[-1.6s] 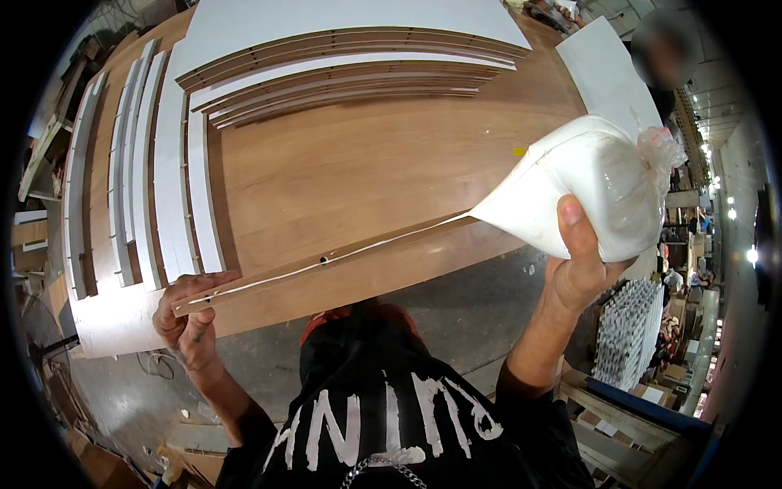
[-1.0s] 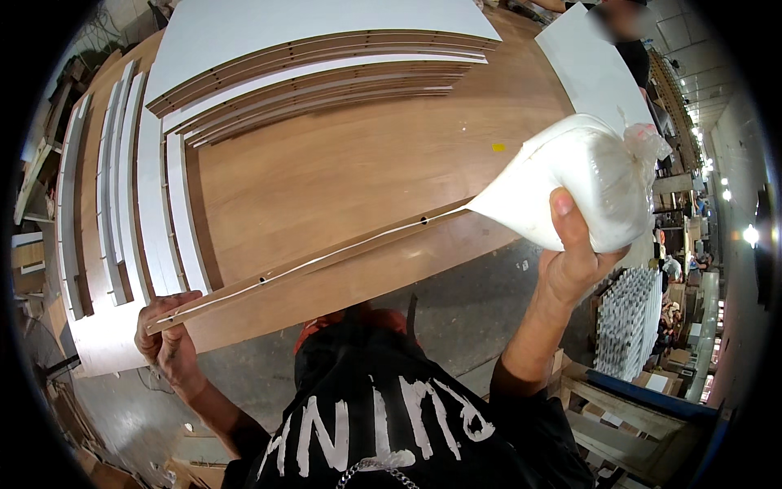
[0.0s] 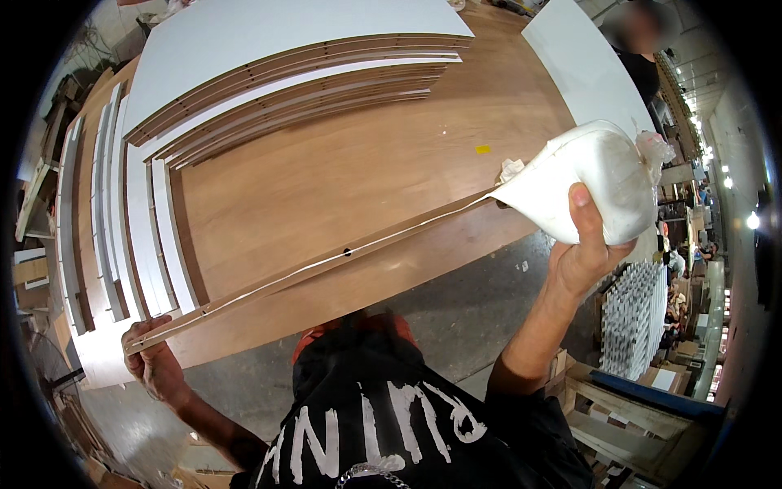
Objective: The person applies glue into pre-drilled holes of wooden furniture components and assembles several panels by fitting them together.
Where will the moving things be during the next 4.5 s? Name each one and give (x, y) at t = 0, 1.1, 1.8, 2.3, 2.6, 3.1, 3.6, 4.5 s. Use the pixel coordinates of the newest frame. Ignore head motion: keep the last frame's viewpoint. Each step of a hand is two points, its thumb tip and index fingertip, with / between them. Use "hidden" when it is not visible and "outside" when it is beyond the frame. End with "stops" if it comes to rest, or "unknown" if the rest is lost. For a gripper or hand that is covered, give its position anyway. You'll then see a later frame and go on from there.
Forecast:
plastic bag of white glue: (586, 183) (611, 171) (634, 174) (638, 171) (641, 170) (643, 170) (646, 168) (661, 184)
white panel with drilled edge: (347, 253) (375, 244) (378, 237) (378, 237) (371, 243) stops
left hand: (143, 348)/(139, 327) (132, 358)/(128, 330) (128, 356)/(124, 328) (127, 357)/(121, 330) (127, 356)/(120, 332) (128, 353)/(119, 332) (128, 356)/(119, 333) (120, 349)/(117, 329)
right hand: (579, 189)/(619, 155) (604, 177)/(630, 156) (627, 176)/(650, 166) (635, 169)/(657, 167) (638, 169)/(660, 169) (640, 168)/(662, 170) (641, 167)/(661, 169) (664, 188)/(662, 185)

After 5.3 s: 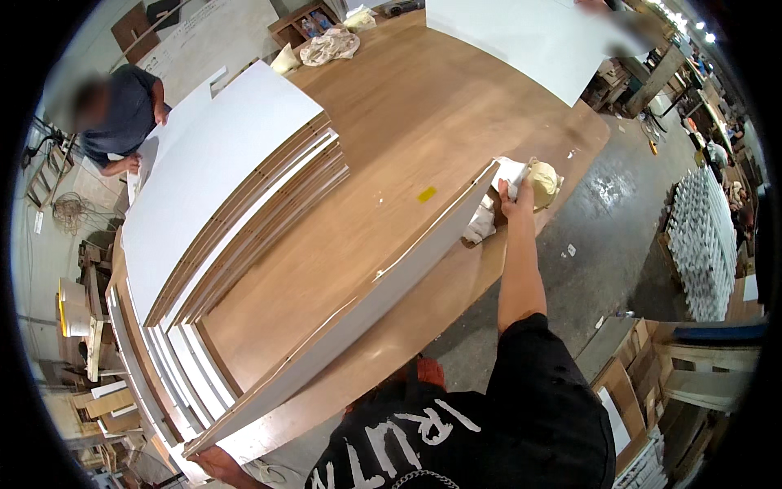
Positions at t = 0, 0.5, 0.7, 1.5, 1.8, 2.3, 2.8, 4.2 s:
plastic bag of white glue: (511, 176) (527, 222) stops
white panel with drilled edge: (354, 320) (345, 342) (286, 392) (239, 450) (243, 432) (244, 434) (311, 391) (389, 308)
white rail with dowels: (161, 373) (161, 373) (161, 373) (161, 373) (169, 358) (140, 388) outside (649, 215)
left hand: (192, 456)/(185, 441) (208, 459)/(202, 446) (225, 437)/(222, 424) (244, 435)/(237, 423) (239, 431)/(246, 420) (253, 431)/(249, 422) (238, 408)/(238, 398) (211, 440)/(208, 431)
right hand: (523, 175)/(515, 176) (500, 257)/(498, 259) (398, 374)/(404, 382) (195, 420)/(196, 412) (214, 402)/(204, 376) (166, 415)/(170, 414) outside (759, 234)/(707, 184)

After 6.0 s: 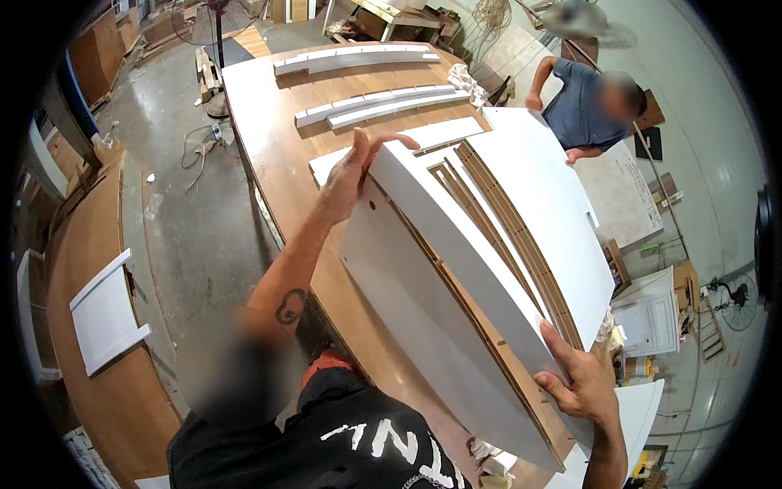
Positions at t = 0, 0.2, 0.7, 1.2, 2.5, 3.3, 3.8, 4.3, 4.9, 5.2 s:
white panel with drilled edge: (430, 324) (429, 325) (434, 317) (429, 307) (471, 376) (464, 346) (493, 393) (510, 401) (488, 352) (471, 321)
white rail with dowels: (479, 257) (477, 251) (473, 250) (460, 271) (536, 378) (508, 317) (550, 377) (563, 373) (531, 317) (505, 286)
left hand: (356, 135)/(409, 142) (363, 139)/(397, 143) (374, 144)/(393, 153) (361, 151)/(389, 155) (519, 245)/(493, 223) (500, 216)/(465, 187) (560, 331)/(542, 308) (591, 403)/(568, 372) (519, 252)/(474, 230) (519, 251)/(486, 237)
right hand: (536, 380)/(546, 321) (537, 376)/(546, 318) (533, 370)/(541, 314) (518, 378)/(523, 329) (585, 382)/(602, 371) (564, 370)/(556, 372) (579, 376)/(582, 365) (553, 451)/(564, 453) (582, 379)/(568, 391) (576, 363)/(571, 369)

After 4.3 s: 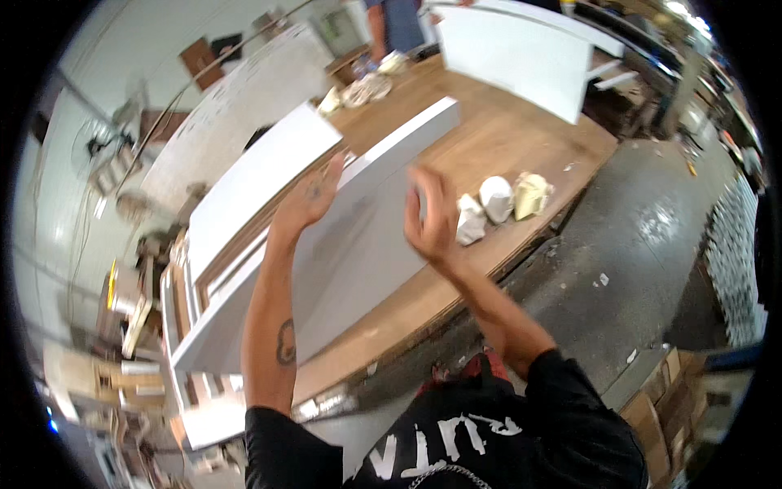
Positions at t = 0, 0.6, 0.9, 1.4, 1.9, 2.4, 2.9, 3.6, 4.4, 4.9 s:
white panel with drilled edge: (348, 263) (294, 298) (285, 304) (278, 312) (246, 338) (256, 325) (305, 293) (348, 242) (329, 243) (329, 243)
white rail with dowels: (312, 208) (259, 262) (256, 275) (254, 284) (219, 308) (236, 291) (291, 240) (317, 209) stops
left hand: (343, 157)/(329, 186) (210, 290)/(220, 309) (217, 281)/(227, 295) (204, 296)/(218, 314) (191, 318)/(199, 327) (193, 332)/(187, 324) (184, 325)/(189, 336) (333, 224)/(303, 203) (326, 220)/(303, 205) (321, 230)/(309, 201)
right hand: (415, 189)/(416, 173) (315, 182)/(353, 179) (310, 188)/(332, 180) (293, 208)/(312, 199) (239, 265)/(256, 254) (227, 269)/(261, 276) (374, 131)/(393, 138) (386, 220)/(386, 185) (346, 237)/(359, 194) (343, 242)/(354, 203)

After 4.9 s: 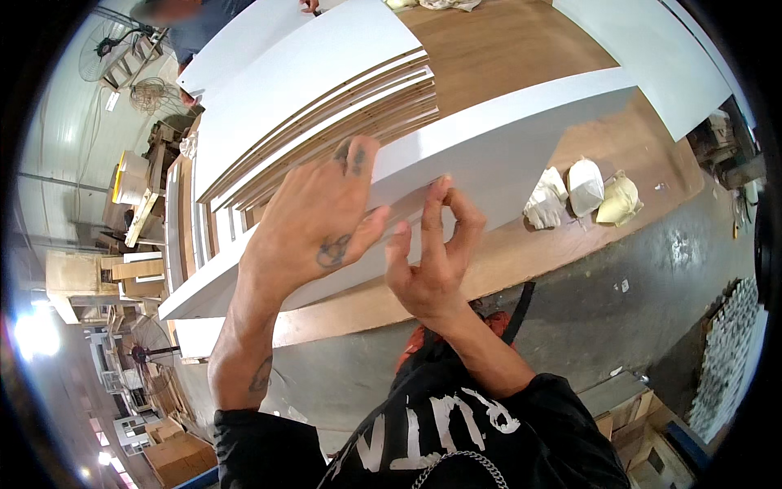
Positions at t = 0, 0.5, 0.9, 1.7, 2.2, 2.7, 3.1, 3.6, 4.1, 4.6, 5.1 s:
white panel with drilled edge: (391, 238) (387, 241) (455, 214) (416, 231) (392, 254) (438, 235) (461, 211) (436, 214) (439, 193) (296, 252) (258, 284)
white rail with dowels: (385, 167) (390, 148) (434, 129) (387, 142) (380, 169) (440, 124) (455, 125) (451, 116) (428, 113) (275, 185) (238, 241)
left hand: (380, 212)/(368, 157) (355, 210)/(366, 142) (390, 207)/(365, 142) (350, 165)/(337, 170) (328, 244)/(298, 187) (454, 177)/(407, 129) (457, 179)/(418, 127) (442, 169)/(408, 116) (422, 162)/(423, 91) (216, 290)/(194, 235) (211, 298)/(195, 261)
right hand: (408, 227)/(442, 179) (419, 252)/(412, 210) (543, 275)/(550, 264) (561, 211)/(546, 226) (505, 168)/(577, 144) (510, 179)/(564, 150) (510, 171)/(565, 126) (489, 173)/(534, 119) (416, 218)/(421, 164) (454, 269)/(458, 277) (304, 313)/(310, 307)

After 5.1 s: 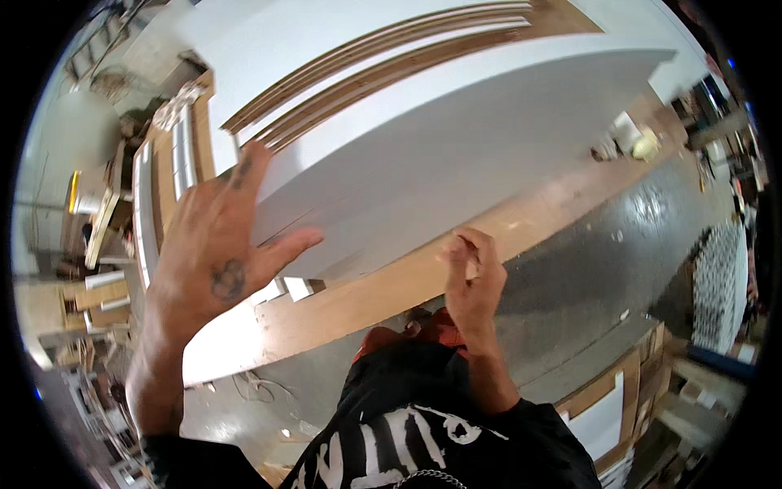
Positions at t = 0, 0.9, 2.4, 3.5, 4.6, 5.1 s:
white panel with drilled edge: (446, 177) (493, 171) (423, 223) (398, 267) (589, 113) (598, 104)
white rail with dowels: (415, 104) (492, 104) (434, 102) (398, 179) (568, 55) (580, 64)
left hand: (302, 240)/(270, 165) (400, 217)/(364, 138) (261, 275)/(215, 200) (250, 297)/(223, 234) (589, 83)/(502, 51) (594, 91)/(519, 62)
right hand: (460, 244)/(462, 236) (469, 198)/(542, 152) (314, 317)/(357, 257) (289, 366)/(307, 297) (590, 159)/(593, 140) (592, 155)/(588, 151)

